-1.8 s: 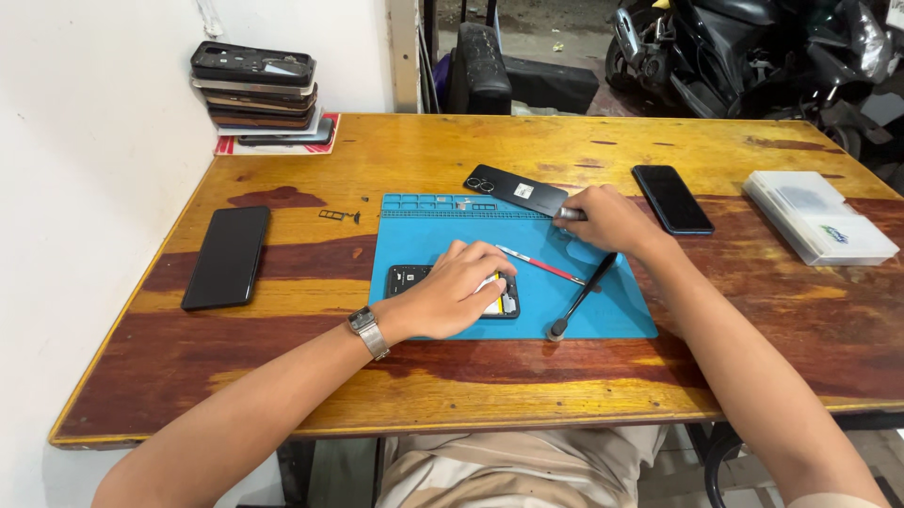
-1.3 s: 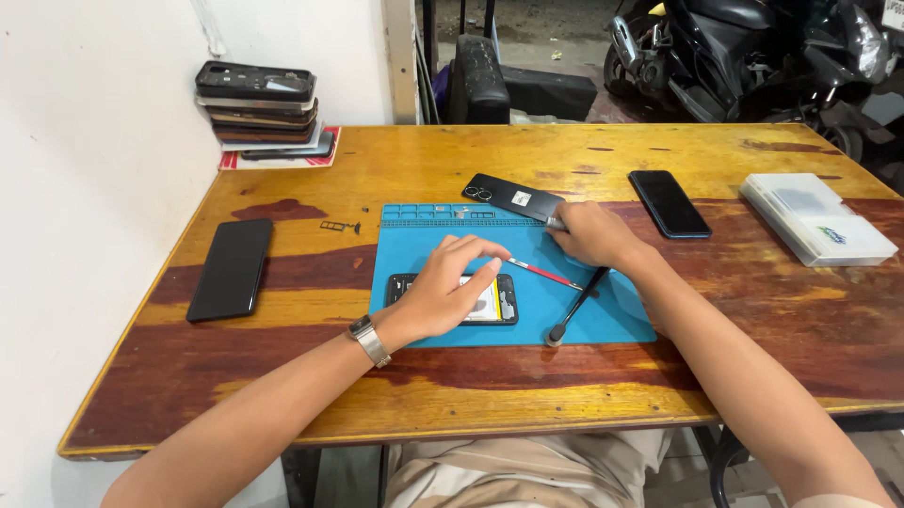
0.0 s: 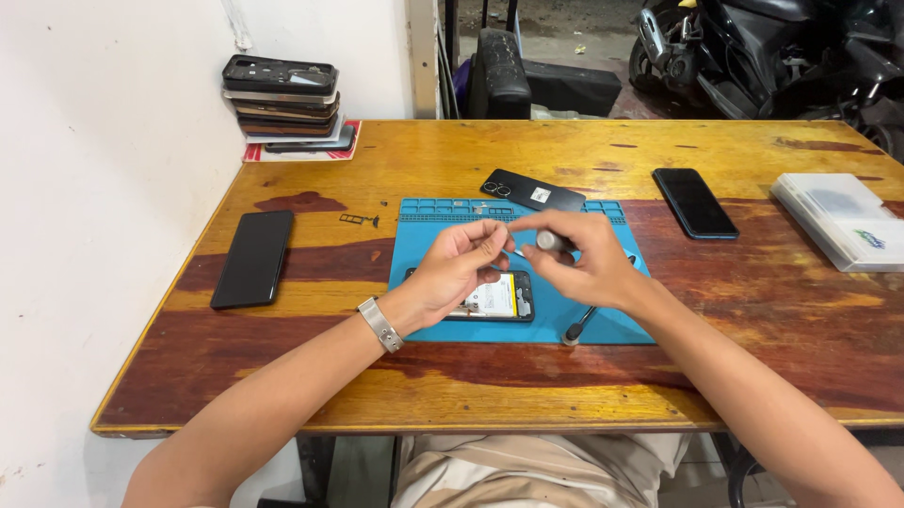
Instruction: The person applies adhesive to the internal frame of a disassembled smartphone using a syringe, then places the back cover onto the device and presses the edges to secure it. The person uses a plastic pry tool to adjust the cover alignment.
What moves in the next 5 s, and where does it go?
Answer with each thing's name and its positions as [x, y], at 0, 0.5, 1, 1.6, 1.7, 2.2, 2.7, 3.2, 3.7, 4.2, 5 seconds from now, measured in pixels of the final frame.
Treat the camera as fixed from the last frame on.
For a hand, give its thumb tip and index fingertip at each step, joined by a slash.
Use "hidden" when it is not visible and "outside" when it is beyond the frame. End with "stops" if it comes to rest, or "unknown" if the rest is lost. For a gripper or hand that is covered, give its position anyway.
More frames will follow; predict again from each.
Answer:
silver precision screwdriver: [548, 243] [594, 200] [577, 218] [573, 217] [564, 214] [545, 234] [533, 260] [533, 263] [534, 272] [527, 265] [515, 280]
left hand: [500, 235]/[509, 243] [507, 242]/[512, 252] [511, 249]/[517, 258] [511, 251]/[519, 258] [513, 251]/[520, 258] [508, 245]/[530, 276] [521, 262]/[523, 312] [519, 265]/[522, 310] [418, 179]/[457, 213] [417, 181]/[456, 218] [429, 187]/[468, 229]
right hand: [529, 248]/[516, 225] [565, 207]/[611, 161] [564, 222]/[609, 189] [558, 221]/[602, 184] [553, 225]/[591, 178] [542, 251]/[543, 195] [531, 281]/[525, 230] [530, 288]/[525, 247] [536, 267]/[545, 255] [530, 277]/[534, 263] [519, 300]/[504, 274]

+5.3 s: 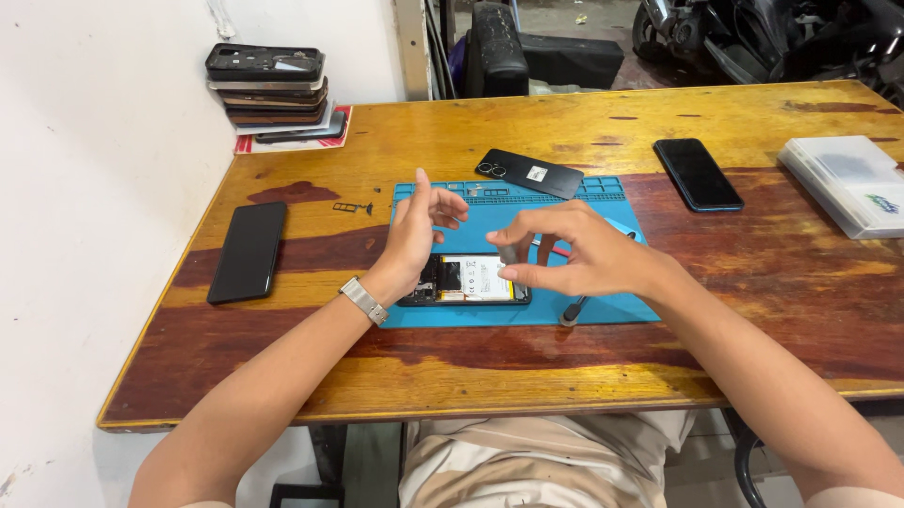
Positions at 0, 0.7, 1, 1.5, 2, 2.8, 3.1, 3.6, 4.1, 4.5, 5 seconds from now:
silver precision screwdriver: [508, 260] [512, 249] [517, 258] [526, 251] [529, 225] [570, 202] hidden hidden hidden hidden [671, 183]
opened smartphone with exposed battery: [463, 279] [463, 279] [463, 279] [463, 279] [463, 279] [471, 279] [458, 267] [434, 243] [419, 214] [425, 214] [439, 242]
phone back cover, black outside and grey inside: [530, 172] [530, 172] [530, 172] [530, 172] [530, 172] [530, 172] [535, 177] [530, 178] [532, 174] [529, 169] [495, 160]
left hand: [420, 173]/[462, 215] [425, 175]/[467, 219] [428, 177]/[468, 221] [433, 180]/[471, 226] [477, 207]/[480, 235] [449, 313]/[439, 256] [437, 297]/[431, 247] [424, 272]/[396, 230] [408, 210]/[407, 202] [413, 228]/[421, 205] [420, 275]/[435, 233]
right hand: [510, 280]/[500, 252] [512, 266]/[501, 232] [518, 266]/[520, 248] [519, 265]/[534, 239] [516, 223]/[519, 197] [557, 216]/[563, 198] [540, 206]/[548, 174] [553, 205]/[557, 191] [562, 193]/[564, 188] [566, 170]/[562, 163] [551, 168]/[540, 175]

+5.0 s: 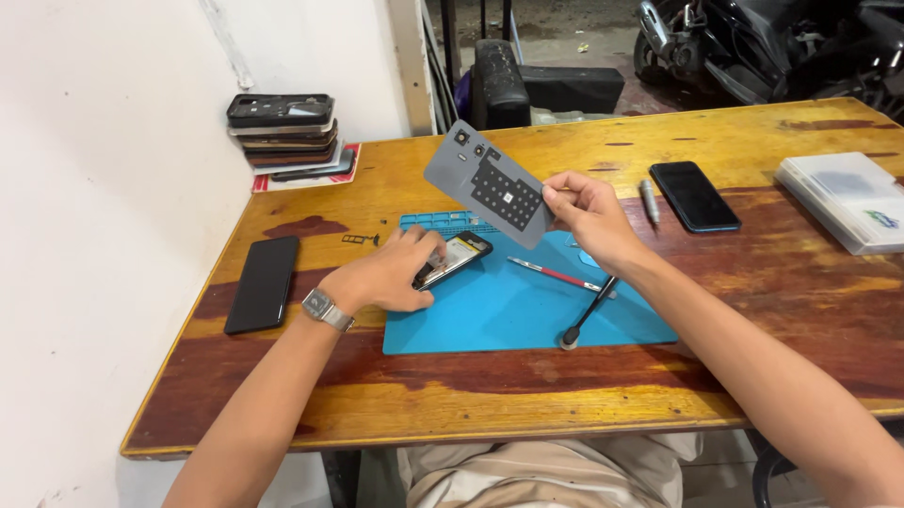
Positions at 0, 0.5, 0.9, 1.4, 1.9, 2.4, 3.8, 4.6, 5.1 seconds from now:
phone back cover, black outside and grey inside: [492, 185] [490, 174] [477, 198] [468, 218] [472, 243] [500, 276] [493, 283] stops
black cleaning brush: [593, 303] [593, 303] [593, 303] [593, 303] [578, 284] [556, 227] [577, 257] [578, 268] [570, 265]
left hand: [425, 297]/[438, 257] [422, 298]/[441, 249] [424, 305]/[443, 247] [461, 217]/[474, 218] [474, 238]/[467, 221] [504, 266]/[510, 236] [507, 267]/[509, 255] stops
right hand: [546, 191]/[536, 197] [544, 196]/[536, 200] [530, 212]/[523, 213] [516, 271]/[512, 267] [564, 303]/[565, 295] [529, 233]/[526, 232] [528, 293]/[563, 284] [525, 318]/[576, 304] [511, 313]/[552, 298]

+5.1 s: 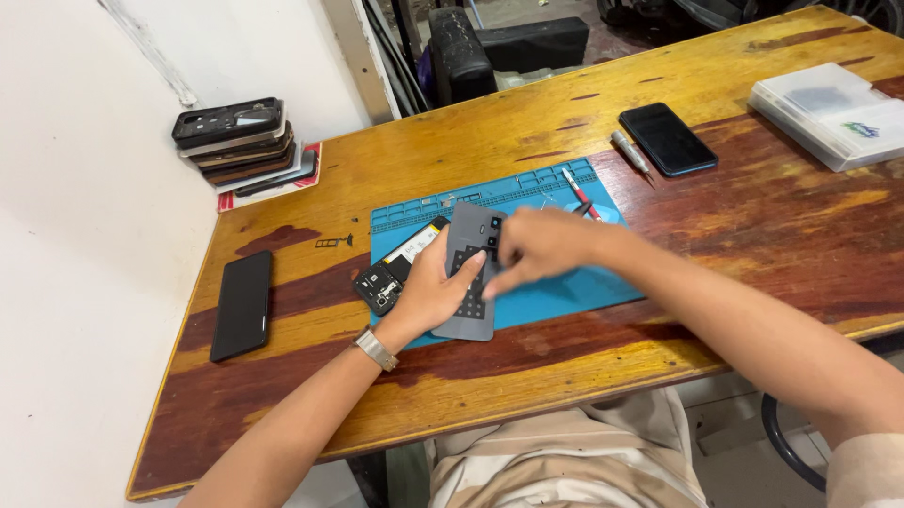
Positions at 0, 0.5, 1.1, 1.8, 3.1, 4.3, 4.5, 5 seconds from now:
phone back cover, black outside and grey inside: [470, 271] [462, 298] [457, 299] [457, 300] [451, 297] [466, 301] [472, 261] [459, 242]
black cleaning brush: [545, 241] [558, 230] [561, 226] [570, 216] [544, 237] [522, 223] [542, 202] [537, 204]
left hand: [483, 257]/[481, 234] [482, 291]/[472, 262] [479, 288]/[460, 260] [480, 290]/[460, 259] [478, 287]/[461, 257] [483, 293]/[458, 250] [462, 272]/[433, 236] [443, 237]/[422, 205]
right hand: [492, 300]/[532, 277] [513, 287]/[550, 268] [513, 282]/[554, 262] [519, 268]/[562, 250] [496, 300]/[541, 274] [486, 247]/[500, 245] [511, 220]/[531, 224] [501, 242]/[499, 201]

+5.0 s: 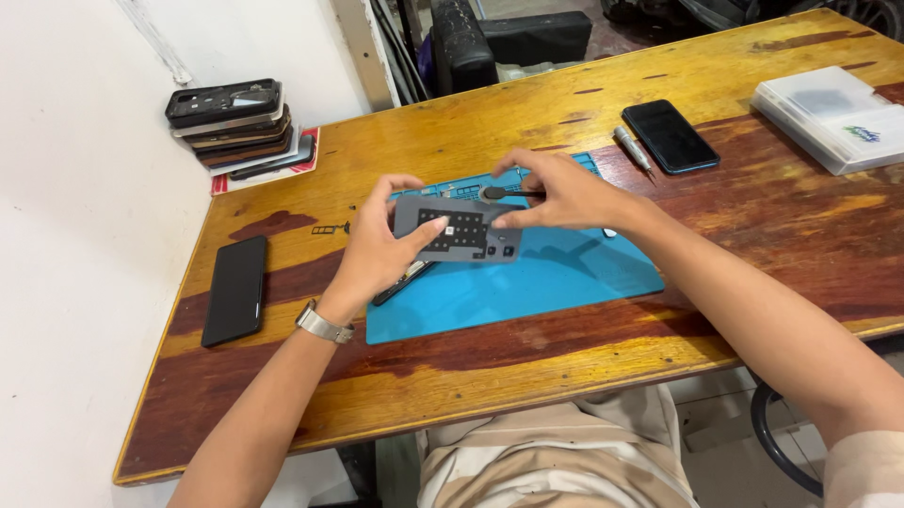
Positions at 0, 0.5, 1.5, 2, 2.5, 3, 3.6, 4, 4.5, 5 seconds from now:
phone back cover, black outside and grey inside: [458, 230] [460, 214] [464, 224] [466, 221] [465, 225] [470, 224] [471, 228] [472, 229] stops
black cleaning brush: [538, 193] [527, 216] [556, 236] [540, 242] [536, 236] [530, 233] [518, 253] [517, 230] [505, 236] [519, 221]
left hand: [442, 224]/[422, 192] [467, 231]/[477, 228] [473, 241]/[477, 234] [471, 242]/[477, 240] [468, 242]/[477, 241] [471, 243]/[474, 242] [472, 245]/[473, 249] [482, 262]/[477, 254] [488, 276]/[481, 260] [486, 275]/[482, 258]
right hand: [501, 232]/[499, 190] [492, 235]/[511, 237] [502, 285]/[542, 278] [491, 290]/[536, 277] [481, 274]/[522, 259] [487, 265]/[533, 250] [472, 287]/[516, 271] [482, 265]/[529, 242] [467, 254]/[492, 242] [486, 247]/[525, 237]

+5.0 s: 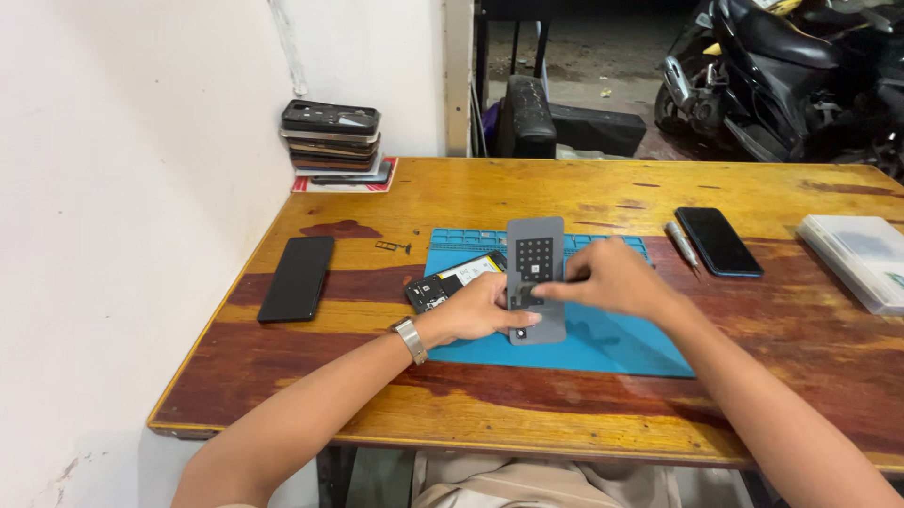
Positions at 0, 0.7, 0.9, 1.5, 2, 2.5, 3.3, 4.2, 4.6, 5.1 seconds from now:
phone back cover, black outside and grey inside: [535, 279] [537, 276] [532, 270] [525, 280] [522, 281] [518, 282] [515, 304] stops
black cleaning brush: [582, 278] [617, 255] [640, 260] [660, 280] [666, 298] stops
red and silver craft knife: [639, 266] [639, 266] [639, 266] [643, 251] [632, 226] [593, 246] [600, 225] [586, 239] [588, 234] [593, 230]
left hand: [537, 319]/[534, 303] [540, 304]/[540, 303] [538, 297]/[538, 296] [543, 290]/[536, 283] [537, 281]/[537, 284] [534, 278]/[533, 279] [534, 301]/[542, 274] [536, 302]/[534, 288] [535, 302]/[531, 284] [534, 285]/[533, 277]
right hand: [543, 294]/[579, 294] [586, 264]/[618, 276] [609, 259]/[644, 273] [633, 264]/[653, 261] [620, 231]/[629, 227] [581, 266]/[582, 258] [579, 234]/[571, 243] [565, 250]/[557, 255] [566, 247]/[558, 253] [570, 242]/[561, 249]

